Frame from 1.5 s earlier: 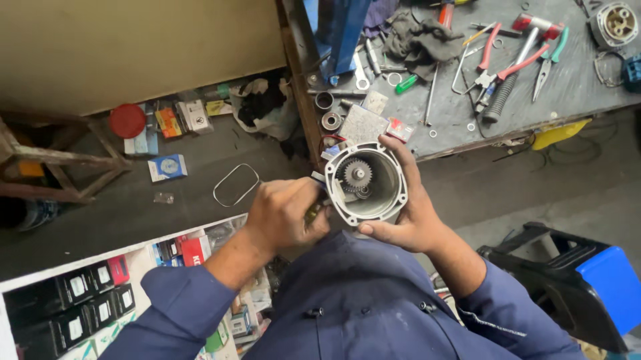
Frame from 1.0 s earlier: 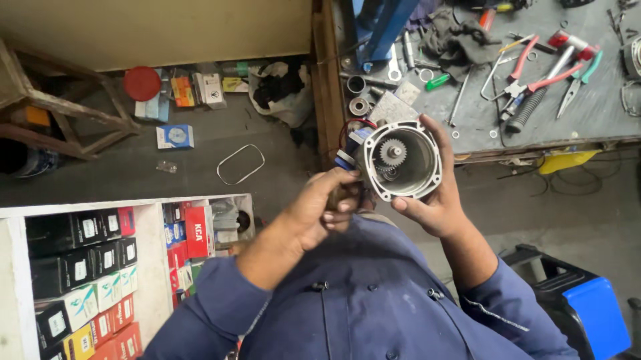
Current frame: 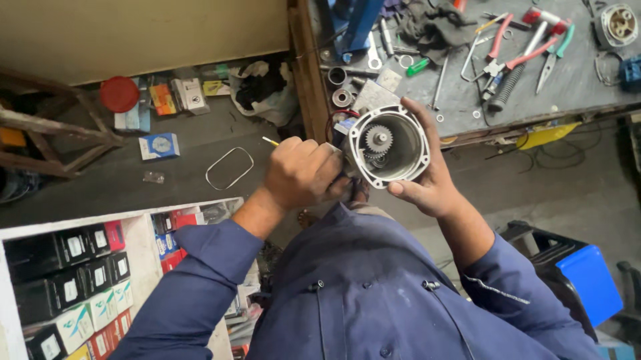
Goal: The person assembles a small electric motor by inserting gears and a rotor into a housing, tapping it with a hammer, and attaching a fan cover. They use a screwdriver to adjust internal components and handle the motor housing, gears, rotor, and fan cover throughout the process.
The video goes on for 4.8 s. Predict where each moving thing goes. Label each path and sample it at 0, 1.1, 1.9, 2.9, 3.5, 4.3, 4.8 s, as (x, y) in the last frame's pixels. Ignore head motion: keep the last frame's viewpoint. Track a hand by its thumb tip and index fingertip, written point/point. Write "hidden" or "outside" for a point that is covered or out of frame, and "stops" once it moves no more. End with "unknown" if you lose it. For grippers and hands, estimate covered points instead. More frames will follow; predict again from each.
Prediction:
yellow-handled screwdriver: (272, 142) (269, 146) hidden (457, 65) stops
silver gearbox cover plate: (617, 25) (617, 25) (617, 25) (617, 25) (617, 25) (617, 25) (639, 2)
left hand: (345, 176)/(333, 163) (336, 175)/(326, 181) (333, 196)/(327, 197) (609, 30)/(611, 8) outside (639, 36)/outside outside
right hand: (386, 190)/(408, 101) (386, 193)/(401, 102) (398, 188)/(402, 121) (613, 181)/(614, 163) (624, 146)/(628, 131) outside outside

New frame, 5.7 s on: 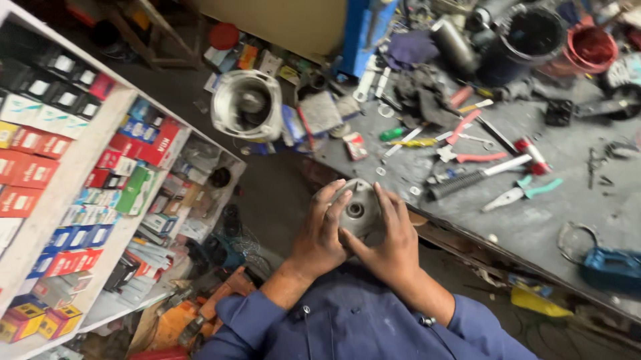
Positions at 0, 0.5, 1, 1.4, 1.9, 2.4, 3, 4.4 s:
silver gearbox cover plate: (357, 210) (245, 123) (245, 107) (244, 115) (237, 115) stops
red-headed mallet with grey grip: (488, 172) (488, 172) (488, 172) (488, 172) (488, 172) (500, 171) (361, 238) (334, 198)
left hand: (357, 224)/(348, 192) (256, 169)/(208, 79) (238, 155)/(231, 41) (237, 152)/(225, 45) (232, 158)/(216, 47) (236, 156)/(207, 39) stops
right hand: (345, 234)/(378, 184) (275, 185)/(297, 116) (249, 160)/(288, 67) (229, 149)/(272, 84) (405, 129)/(439, 135) (444, 111)/(453, 120) (296, 245)/(320, 209) (283, 225)/(313, 200)

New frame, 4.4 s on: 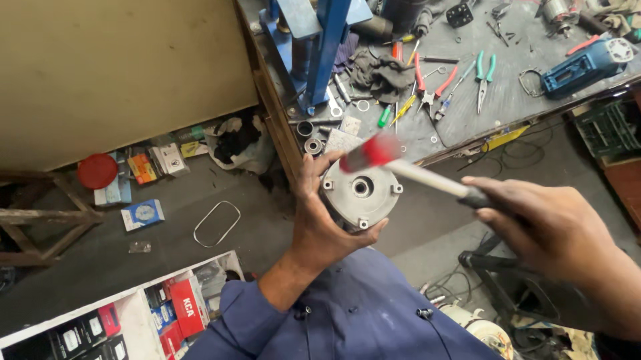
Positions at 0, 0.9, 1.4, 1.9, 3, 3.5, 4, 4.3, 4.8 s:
silver gearbox cover plate: (362, 188) (360, 187) (362, 189) (362, 188) (287, 192) hidden hidden hidden hidden
red-headed mallet with grey grip: (441, 183) (625, 234) (608, 164) (462, 223) (497, 150) (439, 108) stops
left hand: (382, 221)/(306, 156) (378, 220)/(302, 156) (381, 219)/(308, 159) (381, 221)/(305, 159) (284, 180)/(296, 167) (446, 183)/(443, 168) (511, 108)/(521, 97) (536, 102)/(539, 88) (604, 87)/(593, 32)
right hand: (483, 224)/(478, 189) (581, 247)/(559, 209) (569, 247)/(561, 209) (481, 245)/(487, 226) (500, 174)/(494, 166) (526, 90)/(551, 70) (569, 65)/(640, 19) (573, 63)/(601, 31) (634, 40)/(614, 31)

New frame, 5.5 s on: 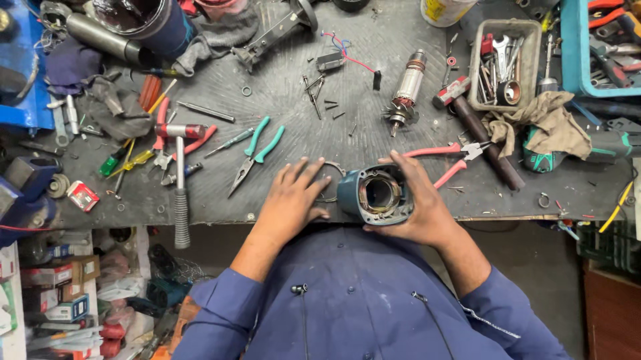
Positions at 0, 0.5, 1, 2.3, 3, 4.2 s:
blue motor housing: (375, 194) (359, 197) (367, 196) (364, 195) (364, 194) (364, 173)
thin metal ring: (329, 180) (290, 182) (363, 195) (363, 194) (364, 194) hidden
left hand: (329, 214)/(332, 175) (274, 188)/(276, 180) (360, 173)/(357, 165) (343, 193)/(337, 177) (342, 194)/(346, 165) (355, 204)/(340, 155)
right hand: (369, 232)/(395, 152) (359, 229)/(381, 163) (371, 233)/(384, 165) (382, 225)/(387, 177) (388, 204)/(382, 166) (363, 214)/(361, 163)

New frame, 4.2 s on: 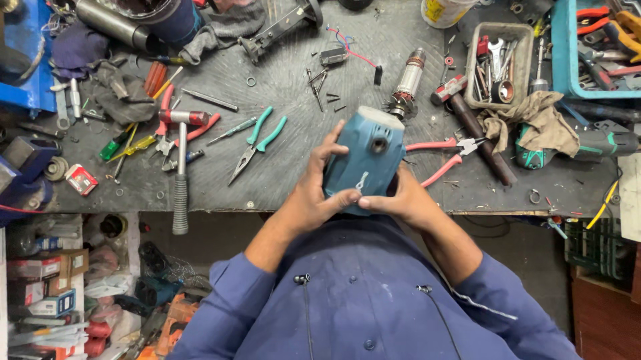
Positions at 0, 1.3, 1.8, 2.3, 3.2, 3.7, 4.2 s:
blue motor housing: (365, 160) (344, 161) stops
black bracket with round base: (282, 30) (282, 30) (282, 30) (281, 35) (349, 169) (379, 157) (391, 144)
left hand: (356, 189)/(342, 141) (279, 171)/(279, 162) (239, 108)/(209, 71) (256, 55)/(257, 53) (241, 197)/(290, 187) (296, 169)/(348, 214) (351, 207)/(343, 179)

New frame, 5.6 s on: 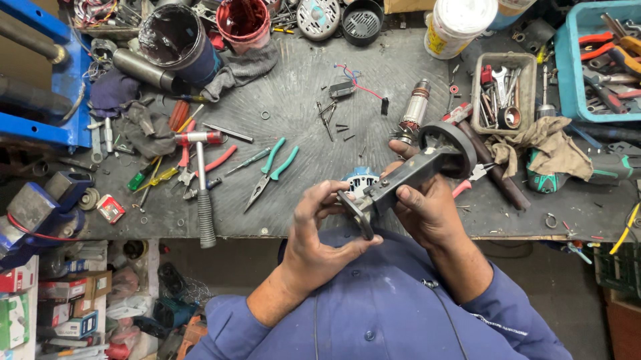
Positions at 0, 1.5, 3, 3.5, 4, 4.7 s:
black bracket with round base: (409, 178) (417, 177) (398, 168) (399, 195) (373, 194) (378, 200)
left hand: (377, 244)/(328, 185) (372, 245)/(339, 179) (367, 223)/(356, 165) (362, 216)/(367, 171) (359, 215)/(353, 167) (359, 222)/(357, 168)
right hand: (402, 192)/(394, 144) (403, 214)/(412, 144) (345, 208)/(352, 186) (358, 221)/(354, 164) (382, 219)/(380, 166) (379, 221)/(379, 180)

